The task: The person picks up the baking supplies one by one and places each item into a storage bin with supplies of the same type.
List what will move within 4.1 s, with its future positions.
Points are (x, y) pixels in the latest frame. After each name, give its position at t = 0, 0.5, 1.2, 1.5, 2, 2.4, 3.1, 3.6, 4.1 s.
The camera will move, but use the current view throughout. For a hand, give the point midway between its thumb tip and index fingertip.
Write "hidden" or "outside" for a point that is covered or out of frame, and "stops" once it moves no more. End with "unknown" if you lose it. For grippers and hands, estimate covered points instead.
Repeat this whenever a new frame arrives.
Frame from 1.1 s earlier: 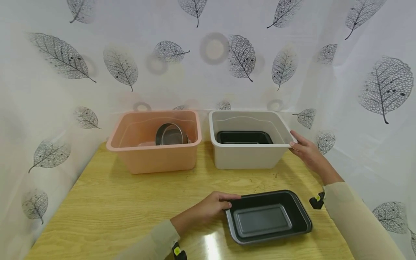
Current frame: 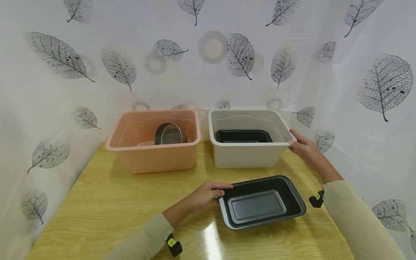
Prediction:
dark rectangular loaf pan: (260, 202) (253, 179) (252, 146) (250, 133) (247, 120) (246, 122) (244, 130) (245, 133) (245, 133)
left hand: (229, 190) (221, 168) (221, 137) (220, 123) (221, 110) (224, 110) (227, 117) (232, 120) (231, 119)

